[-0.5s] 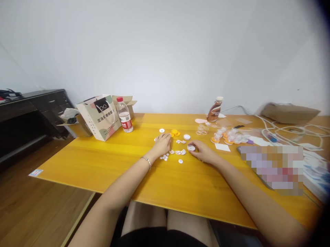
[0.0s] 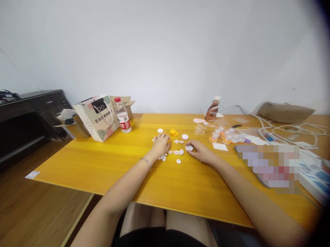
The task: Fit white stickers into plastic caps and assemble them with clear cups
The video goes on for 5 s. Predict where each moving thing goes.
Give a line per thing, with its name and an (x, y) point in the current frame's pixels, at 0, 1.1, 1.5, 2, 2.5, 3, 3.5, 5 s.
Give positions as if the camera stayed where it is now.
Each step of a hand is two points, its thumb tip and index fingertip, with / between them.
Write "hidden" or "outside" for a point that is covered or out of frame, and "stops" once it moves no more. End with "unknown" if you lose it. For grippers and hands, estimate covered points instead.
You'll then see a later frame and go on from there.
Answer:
orange plastic cap: (169, 142) (179, 161) stops
left hand: (169, 143)/(170, 141) (177, 156)/(179, 151) (159, 144)/(160, 145) (160, 143)/(161, 145) (160, 144)/(160, 146) (174, 154)/(174, 154) (178, 158)/(177, 159) (175, 160)/(178, 159)
right hand: (188, 150)/(186, 147) (188, 149)/(186, 145) (188, 146)/(187, 143) (185, 146)/(184, 146) (183, 150)/(182, 151) (180, 165)/(178, 158) (179, 162)/(178, 158) (178, 163)/(177, 158)

